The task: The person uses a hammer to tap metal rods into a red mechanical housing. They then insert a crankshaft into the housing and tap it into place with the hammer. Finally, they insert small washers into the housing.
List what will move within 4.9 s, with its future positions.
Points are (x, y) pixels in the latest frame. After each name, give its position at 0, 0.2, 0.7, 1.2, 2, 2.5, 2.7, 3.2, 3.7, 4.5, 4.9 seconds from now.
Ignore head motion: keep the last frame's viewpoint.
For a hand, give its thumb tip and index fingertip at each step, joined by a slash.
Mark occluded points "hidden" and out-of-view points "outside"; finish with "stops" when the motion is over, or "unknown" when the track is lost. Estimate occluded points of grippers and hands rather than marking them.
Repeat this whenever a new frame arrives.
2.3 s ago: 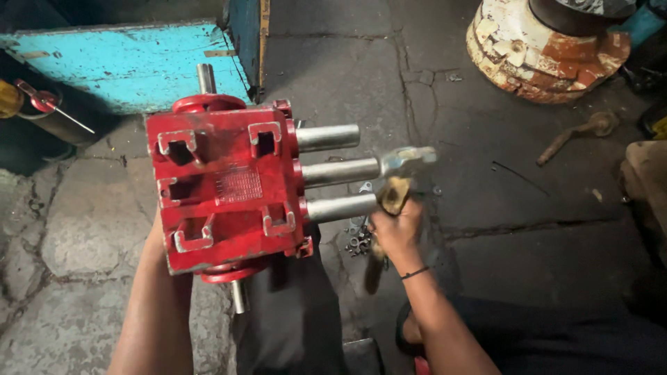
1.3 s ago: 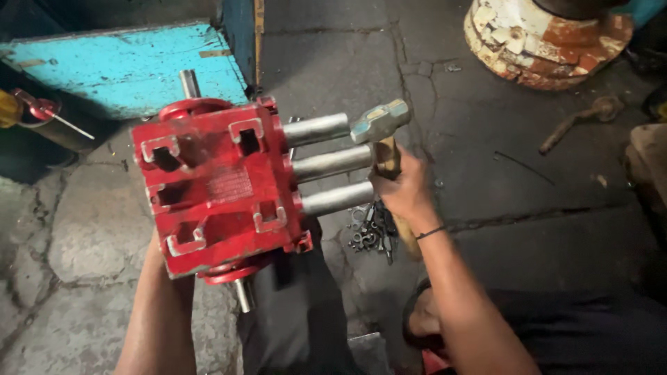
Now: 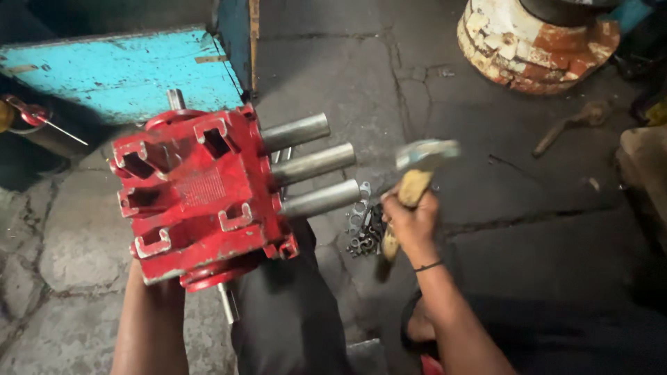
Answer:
red pump housing with rods and crankshaft: hidden hidden hidden (222, 180) (222, 172) (217, 172) (204, 189) (251, 194) (302, 216) (335, 249) (336, 254)
hammer with wooden handle: (407, 201) (409, 177) (377, 169) (405, 204) (404, 215) (399, 214) (393, 249) (419, 281) (411, 304) stops
right hand: (387, 197)/(397, 191) (390, 164)/(401, 156) (364, 168)/(367, 159) (385, 180)/(392, 178) (387, 194)/(397, 192) (378, 205)/(386, 197) (386, 214)/(395, 208) (427, 259)/(429, 261) (343, 216)/(351, 185) (355, 257)/(352, 241) (357, 261)/(353, 244)

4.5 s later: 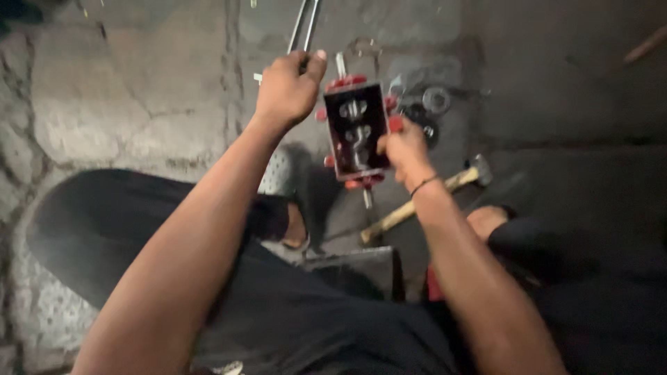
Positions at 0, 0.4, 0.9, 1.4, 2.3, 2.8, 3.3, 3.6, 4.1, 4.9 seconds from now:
red pump housing with rods and crankshaft: (357, 131) (358, 138) (359, 134) (360, 135) (364, 135) (343, 123) (329, 120) (345, 122) (336, 127) (361, 134)
left hand: (326, 60)/(317, 68) (331, 134)/(322, 124) (334, 126)/(325, 118) (336, 122)/(319, 107) (344, 120)/(338, 131) (320, 99)/(308, 100) (307, 117)/(296, 100) (325, 112)/(319, 96) (321, 108)/(319, 99) (347, 114)/(349, 103)
right hand: (381, 143)/(379, 124) (383, 148)/(380, 127) (383, 146)/(379, 126) (382, 137)/(383, 126) (385, 115)/(393, 107) (361, 116)/(375, 119) (338, 133)/(360, 144) (362, 134)/(377, 146) (434, 97)/(433, 105) (410, 95)/(421, 94)

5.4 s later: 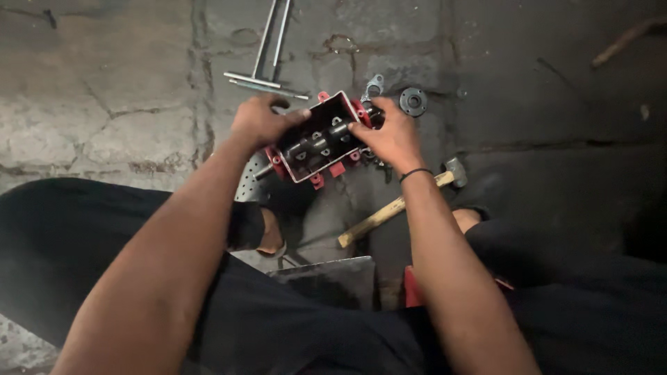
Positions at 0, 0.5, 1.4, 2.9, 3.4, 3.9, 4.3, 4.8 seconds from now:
red pump housing with rods and crankshaft: (318, 139) (322, 136) (327, 128) (327, 130) (322, 134) (322, 137) (322, 137) (309, 143)
left hand: (305, 116)/(283, 106) (296, 114)/(284, 161) (291, 98)/(280, 126) (295, 114)/(281, 110) (287, 111)/(279, 111) (286, 105)/(281, 110) (286, 105)/(282, 114) (282, 105)/(278, 107)
right hand: (353, 127)/(377, 101) (352, 129)/(380, 100) (358, 119)/(371, 100) (361, 142)/(384, 119) (349, 133)/(364, 117) (297, 145)/(300, 117) (298, 146)/(306, 123) (304, 124)/(309, 114)

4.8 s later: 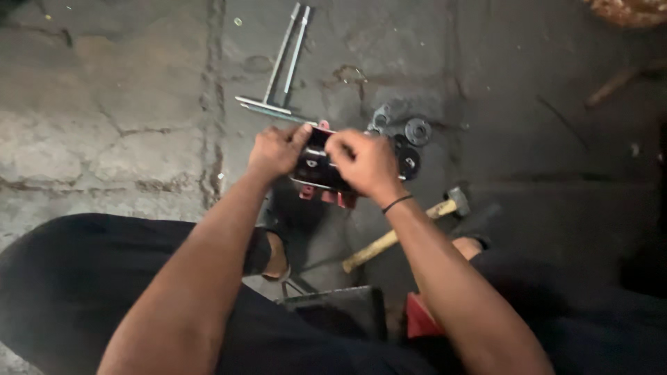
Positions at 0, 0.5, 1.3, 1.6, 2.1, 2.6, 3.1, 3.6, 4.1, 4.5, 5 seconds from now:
red pump housing with rods and crankshaft: (329, 164) (337, 169) (339, 160) (338, 159) (333, 161) (325, 168) (315, 172) (301, 167) (300, 166) (313, 161) (325, 161)
left hand: (309, 128)/(302, 129) (318, 128)/(296, 114) (301, 116)/(311, 142) (299, 115)/(301, 141) (291, 126)/(287, 155) (286, 128)/(287, 154) (276, 130)/(289, 156) (264, 127)/(282, 144) (263, 127)/(280, 143) (272, 127)/(291, 145) (282, 127)/(295, 152)
right hand: (332, 147)/(336, 139) (390, 168)/(383, 178) (390, 168)/(386, 179) (391, 167)/(386, 181) (450, 168)/(438, 178) (407, 193)/(405, 198) (405, 159)/(415, 156) (405, 170)/(405, 173) (401, 174)/(404, 175) (390, 180)/(391, 169) (388, 176)/(392, 168)

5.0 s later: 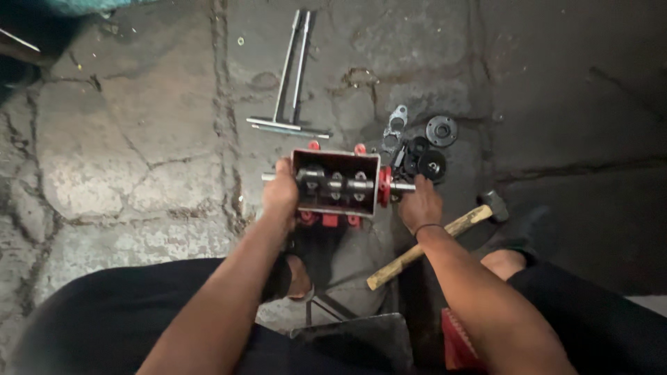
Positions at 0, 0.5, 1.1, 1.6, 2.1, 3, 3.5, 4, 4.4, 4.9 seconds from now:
red pump housing with rods and crankshaft: (335, 185) (343, 194) (355, 202) (362, 187) (357, 191) (365, 184) (363, 180) (359, 185) stops
half-ring metal bearing cap: (420, 192) (414, 194) (434, 168) (409, 179) (413, 175) (420, 167) (405, 165) (390, 160) (418, 144) (446, 147)
left hand: (285, 158)/(303, 178) (296, 159)/(295, 181) (336, 172)/(315, 147) (325, 162)/(316, 162) (340, 173)/(315, 174) (344, 182)/(328, 173) (334, 181)/(321, 172) (336, 172)/(323, 172) (334, 166)/(323, 170) (320, 148)/(319, 162)
right hand: (407, 190)/(412, 181) (414, 194)/(413, 192) (446, 157)/(433, 165) (409, 161)/(407, 174) (393, 169)/(408, 174) (409, 163)/(414, 164) (418, 156)/(408, 150) (399, 174)/(393, 141) (421, 151)/(420, 130) (460, 130)/(452, 121)

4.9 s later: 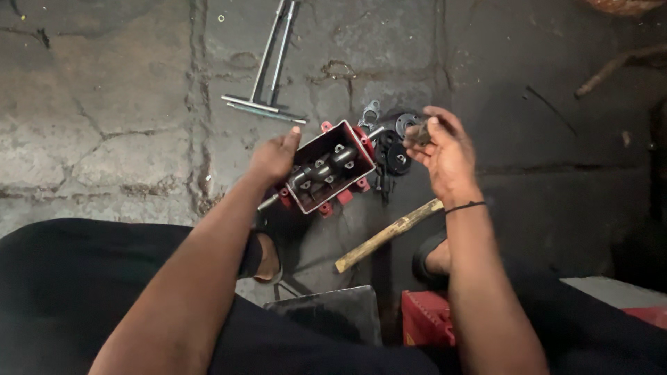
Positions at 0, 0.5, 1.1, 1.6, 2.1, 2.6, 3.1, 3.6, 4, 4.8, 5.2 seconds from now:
red pump housing with rods and crankshaft: (327, 168) (329, 170) (333, 169) (335, 169) (347, 157) (348, 156) (349, 159) (347, 159) stops
half-ring metal bearing cap: (419, 134) (423, 125) (397, 138) (398, 127) (355, 152) (406, 131) (424, 124) (329, 156) (326, 157) (321, 160) (319, 161)
left hand: (296, 128)/(291, 145) (297, 122)/(302, 148) (304, 135)/(308, 157) (308, 140)/(312, 149) (329, 132)/(319, 140) (327, 139)/(317, 143) (323, 140)/(315, 144) (313, 133)/(318, 151) (314, 136)/(319, 154) (314, 138)/(316, 154) (311, 139)/(310, 152)
right hand: (434, 119)/(426, 110) (422, 121)/(420, 106) (389, 138)/(385, 129) (390, 126)/(393, 114) (354, 148)/(347, 144) (427, 116)/(407, 113) (442, 114)/(433, 104) (322, 158)/(326, 148) (322, 156)/(325, 150) (315, 160)/(321, 150) (322, 160)/(322, 149)

